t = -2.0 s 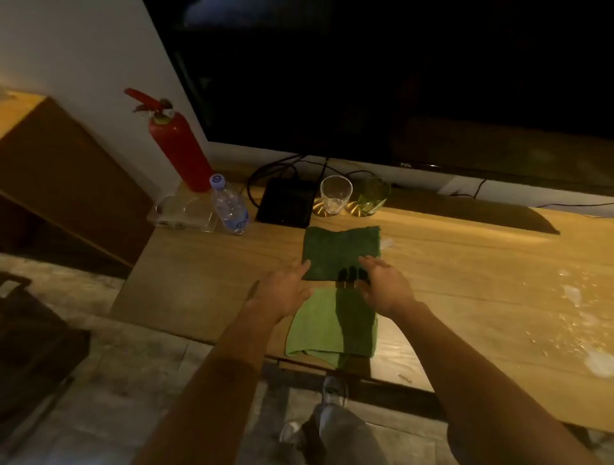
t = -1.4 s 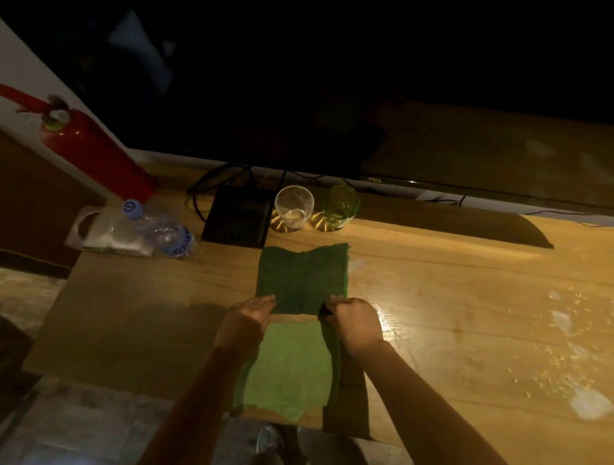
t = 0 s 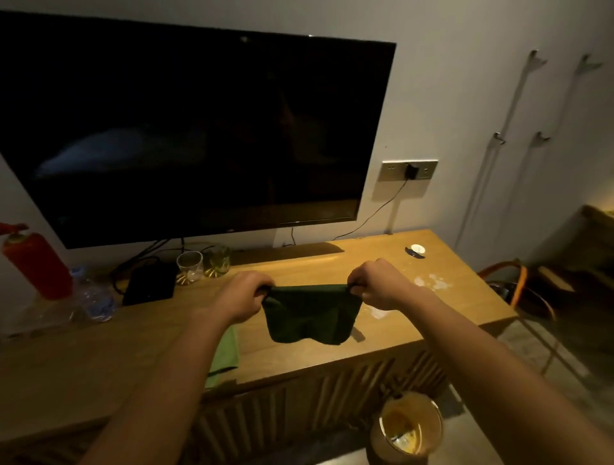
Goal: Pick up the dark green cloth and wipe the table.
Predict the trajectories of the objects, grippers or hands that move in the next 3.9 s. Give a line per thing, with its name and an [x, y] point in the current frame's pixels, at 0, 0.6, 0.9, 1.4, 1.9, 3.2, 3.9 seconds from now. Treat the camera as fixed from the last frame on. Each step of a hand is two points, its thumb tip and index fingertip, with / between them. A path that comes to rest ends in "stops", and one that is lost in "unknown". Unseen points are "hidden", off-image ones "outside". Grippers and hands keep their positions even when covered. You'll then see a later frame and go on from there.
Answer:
dark green cloth: [311, 314] [422, 312] [438, 314] [388, 249] [356, 236] [320, 253] [322, 287]
left hand: [268, 293]/[281, 290] [378, 300]/[388, 287] [403, 299]/[407, 293] [362, 240]/[365, 242] [336, 240]/[336, 243] [306, 268]/[306, 258] [318, 310]/[310, 302]
right hand: [355, 290]/[346, 285] [465, 295]/[454, 291] [475, 295]/[461, 293] [411, 236]/[406, 237] [377, 242]/[373, 240] [333, 256]/[329, 256] [340, 288]/[337, 291]

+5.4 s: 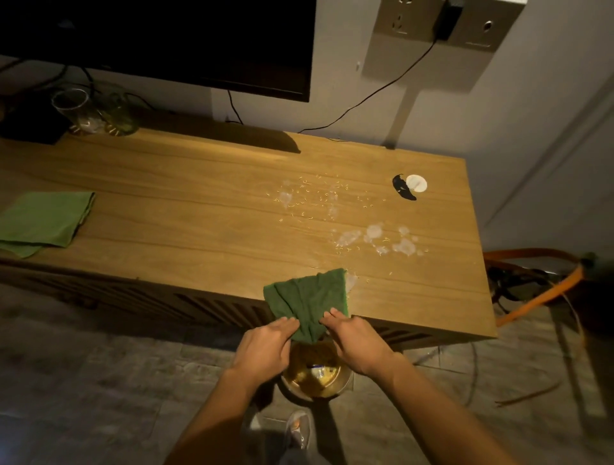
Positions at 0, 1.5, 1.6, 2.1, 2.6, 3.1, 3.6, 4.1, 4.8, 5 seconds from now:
dark green cloth: [307, 302] [337, 339] [336, 346] [325, 204] [304, 139] [301, 155] [296, 170] [298, 199] [312, 238] [319, 250]
left hand: [286, 341]/[298, 319] [306, 336]/[316, 336] [305, 338]/[314, 343] [290, 179]/[294, 190] [277, 146]/[287, 135] [274, 166]/[289, 157] [267, 184]/[281, 174] [268, 215]/[283, 203] [280, 257]/[296, 242] [285, 269]/[301, 253]
right hand: [331, 331]/[320, 317] [372, 347]/[365, 345] [372, 351]/[365, 350] [363, 198]/[358, 202] [327, 158]/[321, 152] [321, 170]/[315, 162] [320, 187]/[315, 179] [326, 214]/[318, 207] [340, 258]/[333, 247] [347, 274]/[337, 261]

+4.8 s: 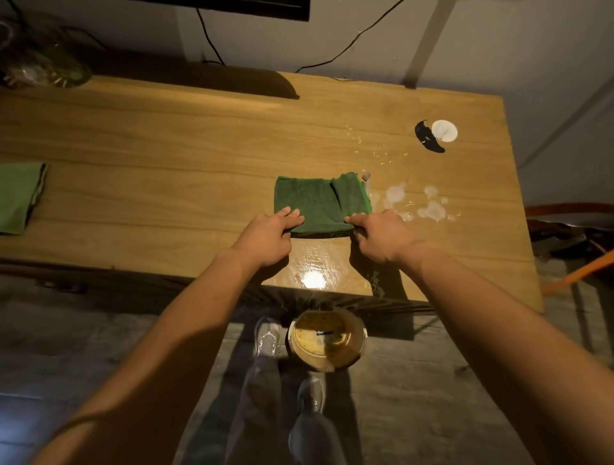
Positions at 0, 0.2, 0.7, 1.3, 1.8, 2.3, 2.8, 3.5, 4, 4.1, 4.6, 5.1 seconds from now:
dark green cloth: [321, 205] [330, 219] [346, 258] [349, 289] [349, 294] [347, 359] [357, 353] [372, 214] [371, 57] [369, 68] [361, 98] [365, 133]
left hand: [284, 231]/[302, 210] [291, 246]/[309, 224] [303, 286]/[325, 261] [301, 326]/[330, 293] [307, 328]/[328, 296] [312, 339]/[326, 316] [323, 339]/[337, 331] [319, 175]/[339, 178] [331, 64]/[351, 37] [329, 79]/[349, 59] [328, 112]/[348, 101] [331, 150]/[348, 136]
right hand: [357, 228]/[346, 215] [365, 247]/[353, 232] [379, 299]/[368, 270] [379, 329]/[369, 303] [378, 323]/[371, 302] [382, 339]/[370, 324] [395, 343]/[382, 334] [430, 192]/[415, 204] [411, 50]/[401, 54] [403, 77]/[394, 80] [395, 120]/[383, 108] [407, 157]/[389, 141]

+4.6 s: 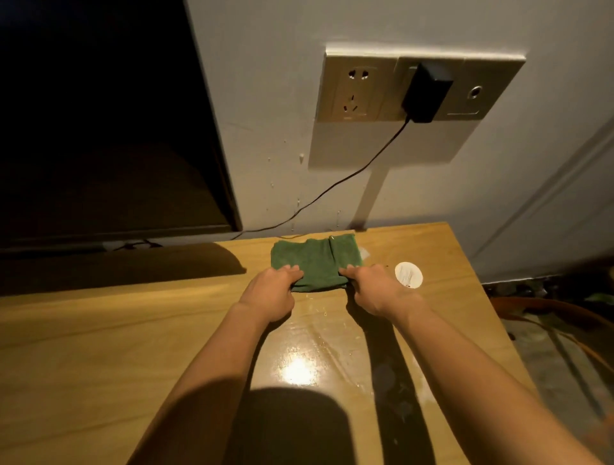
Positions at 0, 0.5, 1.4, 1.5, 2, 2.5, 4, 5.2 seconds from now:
dark green cloth: [317, 263] [331, 308] [356, 441] [357, 460] outside outside outside [390, 249]
left hand: [284, 287]/[303, 266] [297, 340]/[312, 313] outside/[337, 445] outside outside outside outside [364, 267]/[368, 245]
right hand: [359, 283]/[342, 265] [384, 329]/[359, 307] outside/[389, 433] outside/[391, 448] outside outside outside [421, 251]/[408, 234]

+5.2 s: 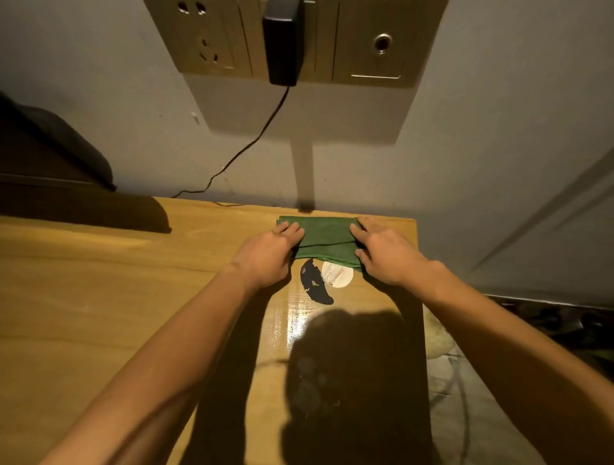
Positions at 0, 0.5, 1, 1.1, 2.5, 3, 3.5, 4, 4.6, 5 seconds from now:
dark green cloth: [324, 240] [321, 246] [310, 299] [309, 314] outside outside [212, 378] outside outside outside
left hand: [287, 254]/[301, 230] [280, 255]/[299, 237] [263, 308]/[289, 289] [262, 321]/[287, 303] outside outside [162, 388]/[186, 366] outside outside outside
right hand: [358, 249]/[355, 226] [353, 262]/[351, 250] [348, 317]/[346, 302] [346, 336]/[342, 317] outside outside [256, 395]/[252, 385] outside outside outside

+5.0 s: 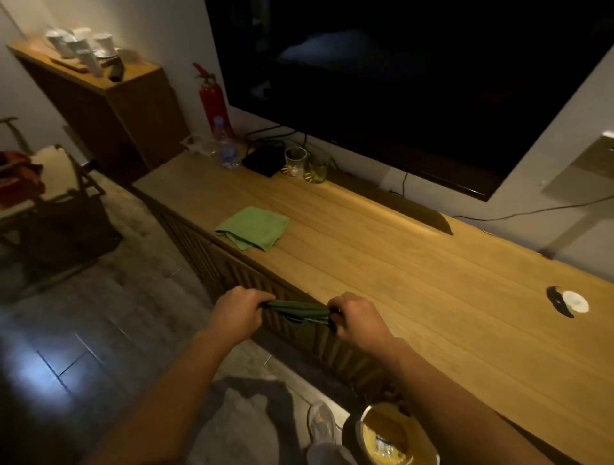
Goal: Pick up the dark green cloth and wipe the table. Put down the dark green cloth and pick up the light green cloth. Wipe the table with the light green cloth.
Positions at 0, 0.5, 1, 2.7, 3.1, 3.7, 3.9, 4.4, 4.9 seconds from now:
dark green cloth: [298, 312] [273, 231] [272, 200] [280, 194] stops
light green cloth: [253, 228] [253, 228] [253, 228] hidden hidden [394, 310] [394, 308] [390, 318] [395, 305]
left hand: [259, 307]/[275, 293] [241, 230]/[255, 226] [244, 195]/[254, 198] unknown
right hand: [334, 316]/[329, 311] [302, 226]/[301, 229] [297, 195]/[294, 197] unknown

